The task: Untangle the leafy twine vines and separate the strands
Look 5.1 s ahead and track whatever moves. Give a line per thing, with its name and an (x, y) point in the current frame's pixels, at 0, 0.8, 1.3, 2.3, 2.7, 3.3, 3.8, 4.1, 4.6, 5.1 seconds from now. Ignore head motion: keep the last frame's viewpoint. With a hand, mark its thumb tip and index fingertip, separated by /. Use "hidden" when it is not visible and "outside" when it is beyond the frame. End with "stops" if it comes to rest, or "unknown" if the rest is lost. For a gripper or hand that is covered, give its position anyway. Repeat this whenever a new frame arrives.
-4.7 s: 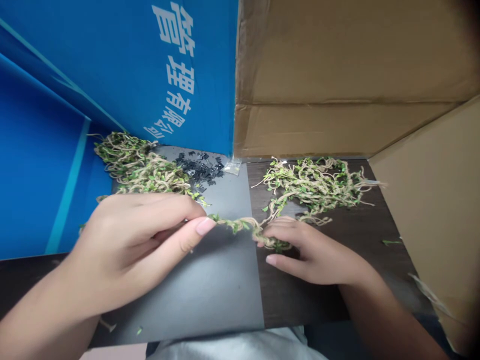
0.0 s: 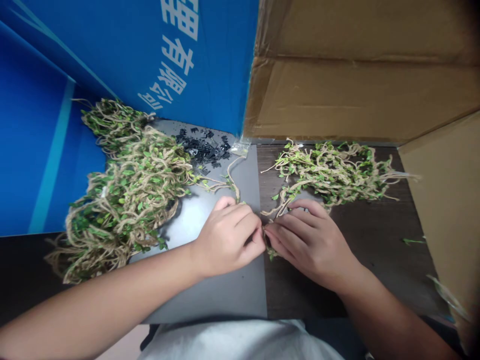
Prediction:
right hand: (270, 231)/(269, 237) (269, 230)/(270, 235) (275, 230)/(273, 235) (271, 228)/(269, 233) (277, 229)/(273, 230) (271, 226)/(267, 229) (275, 225)/(270, 231) (276, 225)/(266, 229) (276, 224)/(271, 227) (278, 225)/(275, 232)

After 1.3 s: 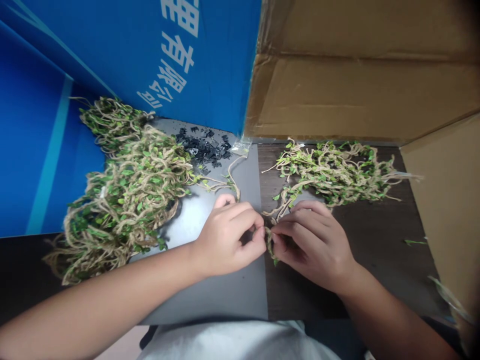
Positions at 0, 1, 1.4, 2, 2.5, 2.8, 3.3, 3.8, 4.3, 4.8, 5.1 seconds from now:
left hand: (259, 228)/(258, 234) (257, 226)/(256, 233) (254, 225)/(255, 232) (256, 225)/(255, 232) (257, 227)/(257, 233) (262, 227)/(258, 237) (260, 222)/(260, 232) (260, 220)/(257, 231) stops
right hand: (277, 231)/(274, 237) (273, 230)/(271, 234) (279, 230)/(275, 231) (272, 227)/(268, 230) (277, 227)/(271, 232) (277, 226)/(267, 231) (278, 225)/(273, 228) (280, 227)/(277, 234) (278, 229)/(274, 231) (270, 236)/(280, 240) (287, 237)/(292, 240)

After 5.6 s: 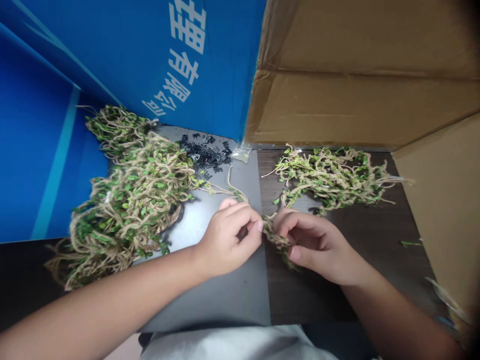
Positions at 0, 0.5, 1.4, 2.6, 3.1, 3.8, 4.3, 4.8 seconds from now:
twisted leafy twine vine: (272, 231) (265, 225) (265, 213) (274, 211) (279, 211) (272, 206) (270, 221) (267, 223)
left hand: (261, 223)/(258, 234) (259, 221)/(256, 233) (269, 228)/(267, 213) (249, 216)/(257, 207) (244, 208)/(249, 217) (222, 207)/(236, 220) (268, 234)/(263, 233) (260, 229)/(257, 234)
right hand: (283, 254)/(283, 246) (280, 240)/(266, 241) (288, 234)/(267, 222) (304, 216)/(294, 207) (320, 201)/(314, 198) (300, 211)/(297, 211) (279, 236)/(273, 235) (276, 231)/(271, 229)

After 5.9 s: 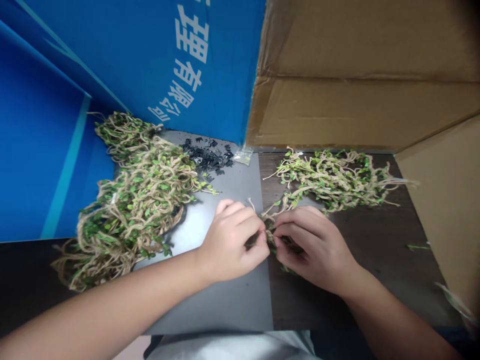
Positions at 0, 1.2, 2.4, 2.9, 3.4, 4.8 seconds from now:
right hand: (278, 236)/(277, 240) (276, 233)/(271, 231) (278, 231)/(266, 216) (276, 237)/(264, 228) (280, 239)/(282, 244) (274, 239)/(282, 241)

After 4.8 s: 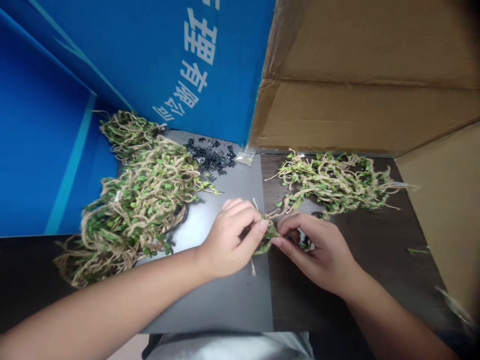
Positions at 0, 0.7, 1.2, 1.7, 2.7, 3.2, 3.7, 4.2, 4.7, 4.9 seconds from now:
twisted leafy twine vine: (269, 232) (270, 230) (271, 233) (271, 226) (263, 213) (264, 213) (273, 219) (282, 216) stops
left hand: (264, 222)/(257, 233) (265, 220)/(257, 232) (264, 220)/(255, 231) (264, 222)/(258, 229) (261, 217)/(259, 215) (264, 220)/(262, 217) (268, 227)/(271, 225) (258, 225)/(269, 221) (251, 215)/(263, 214) (248, 210)/(258, 212)
right hand: (276, 240)/(283, 242) (280, 231)/(280, 232) (278, 241)/(282, 241) (282, 231)/(281, 231) (284, 241)/(268, 213) (283, 236)/(269, 218) (278, 227)/(274, 226) (302, 213)/(300, 221) (315, 210)/(301, 211) (321, 210)/(307, 203)

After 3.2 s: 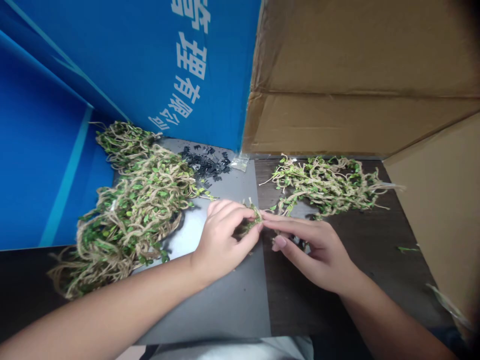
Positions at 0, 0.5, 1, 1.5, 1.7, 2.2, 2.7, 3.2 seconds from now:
twisted leafy twine vine: (258, 218) (267, 223) (275, 220) (273, 217) (275, 217) (272, 215) (268, 225) (268, 226)
left hand: (259, 224)/(257, 222) (263, 231)/(266, 229) (253, 230)/(263, 225) (247, 220)/(257, 218) (243, 215)/(252, 216) (229, 217)/(243, 234) (254, 238)/(246, 246) (267, 236)/(265, 233)
right hand: (277, 240)/(263, 222) (272, 231)/(268, 230) (294, 216)/(293, 225) (305, 213)/(293, 215) (311, 213)/(298, 207) (299, 215)/(295, 207) (285, 227)/(280, 221) (275, 235)/(272, 236)

